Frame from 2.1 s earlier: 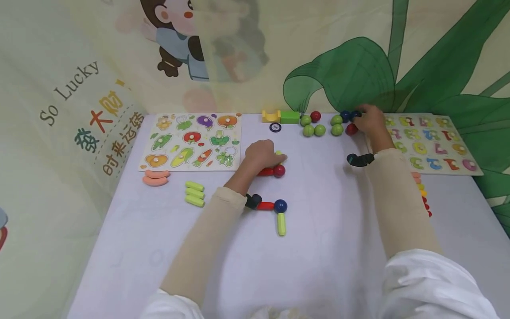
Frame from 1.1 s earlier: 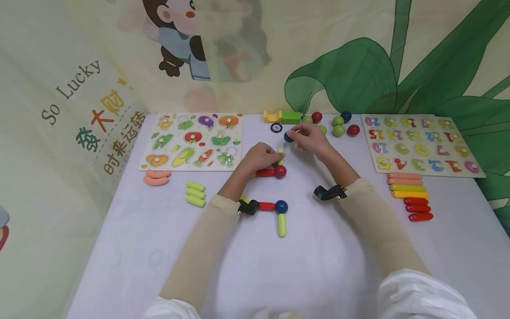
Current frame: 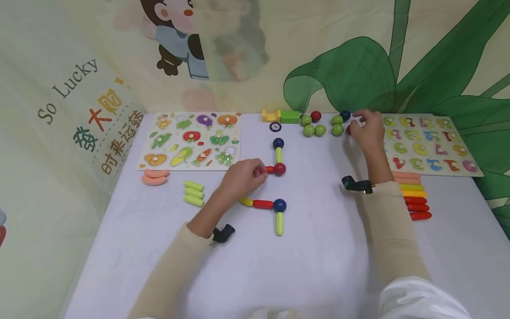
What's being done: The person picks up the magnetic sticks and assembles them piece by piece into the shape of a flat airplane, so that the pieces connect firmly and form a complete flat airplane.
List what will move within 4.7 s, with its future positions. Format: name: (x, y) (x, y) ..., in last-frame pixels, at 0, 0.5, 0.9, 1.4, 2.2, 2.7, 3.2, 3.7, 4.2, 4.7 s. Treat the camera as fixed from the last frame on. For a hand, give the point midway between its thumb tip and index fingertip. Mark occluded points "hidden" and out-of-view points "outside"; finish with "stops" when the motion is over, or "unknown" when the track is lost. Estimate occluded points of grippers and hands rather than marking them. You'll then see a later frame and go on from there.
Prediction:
red magnetic ball: (350, 129) (352, 135) (337, 173) (300, 231) (284, 238) stops
short light green magnetic stick: (194, 185) (194, 185) (194, 185) (194, 185) (194, 185) (194, 185) (194, 185) (190, 184) (199, 183) (235, 165)
left hand: (266, 177) (281, 219) (281, 222) (281, 220) (281, 220) (255, 223) (196, 210) (176, 210) (182, 210) (193, 208)
right hand: (351, 117) (351, 131) (337, 169) (299, 233) (286, 244) (280, 194) (214, 184) (192, 191) (202, 188) (229, 169)

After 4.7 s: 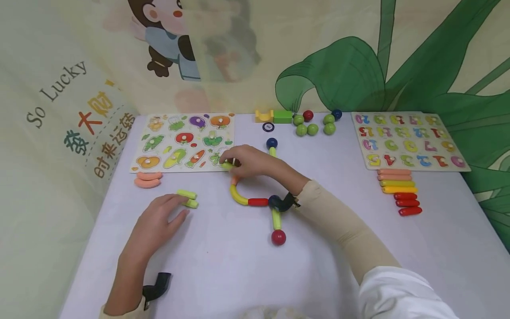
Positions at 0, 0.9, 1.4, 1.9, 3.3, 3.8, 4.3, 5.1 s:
short light green magnetic stick: (228, 166) hidden hidden hidden (203, 181) stops
curved pink magnetic stick: (149, 176) (149, 176) (146, 176) (147, 177) (287, 130) (287, 134) (285, 138) (286, 138)
left hand: (186, 209) (163, 207) (160, 214) (161, 215) (168, 213) (167, 216) (169, 216) (172, 213)
right hand: (223, 170) (173, 178) (150, 180) (149, 177) (294, 127) (294, 130) (281, 125) (173, 163)

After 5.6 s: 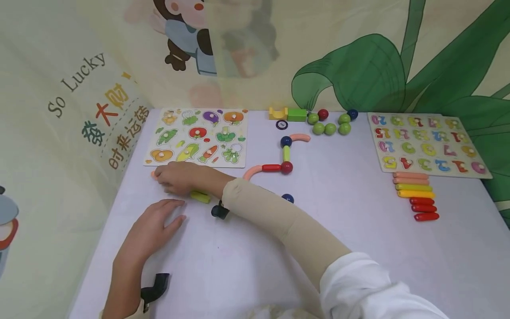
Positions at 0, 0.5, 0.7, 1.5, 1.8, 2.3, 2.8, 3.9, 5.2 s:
curved pink magnetic stick: (155, 176) (160, 178) (172, 173) (292, 211) (315, 233) (312, 243) (311, 244) (307, 248) (311, 250)
left hand: (182, 212) (182, 213) (182, 213) (247, 221) (269, 226) (280, 219) (285, 218) (284, 218) (293, 217)
right hand: (160, 189) (163, 180) (169, 175) (299, 212) (322, 232) (317, 243) (302, 250) (301, 254) (306, 225)

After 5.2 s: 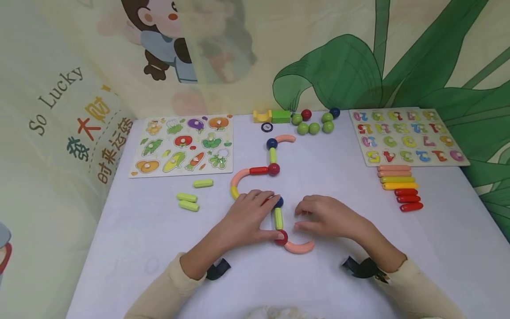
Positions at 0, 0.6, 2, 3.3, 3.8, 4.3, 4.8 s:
green magnetic ball: (314, 128) (314, 128) (314, 128) (319, 201) (318, 234) (318, 233) (314, 229)
right hand: (294, 225) (294, 211) (289, 138) (312, 205) (310, 248) (312, 249) (304, 259)

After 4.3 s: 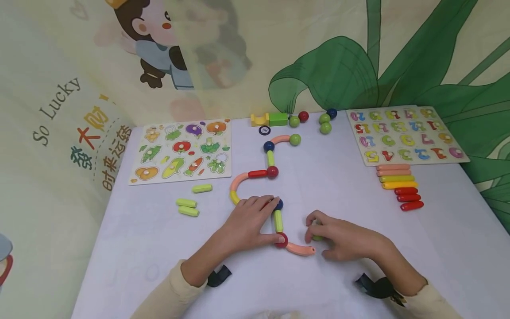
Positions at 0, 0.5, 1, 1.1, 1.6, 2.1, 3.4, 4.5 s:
green magnetic ball: (316, 236) (313, 231) (317, 229) (316, 230) (317, 250) stops
long orange-yellow magnetic stick: (400, 184) (400, 184) (400, 184) (400, 184) (400, 184) (389, 185) (347, 188) (310, 217)
right hand: (311, 251) (304, 262) (305, 243) (305, 241) (368, 187) (387, 188) (343, 193) (304, 207)

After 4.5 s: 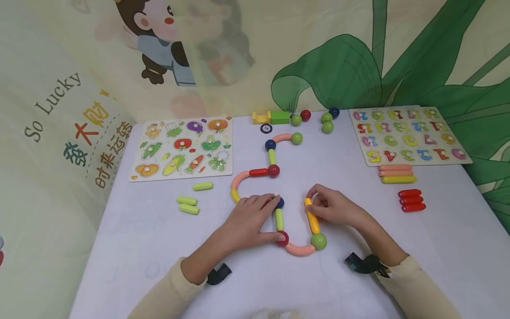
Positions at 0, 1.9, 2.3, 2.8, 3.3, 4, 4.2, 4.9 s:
long yellow magnetic stick: (398, 179) (379, 182) (320, 180) (299, 157) (300, 155) (299, 153) stops
right hand: (306, 207) (374, 184) (316, 175) (300, 153) (300, 150) (298, 148) (298, 152) (296, 155)

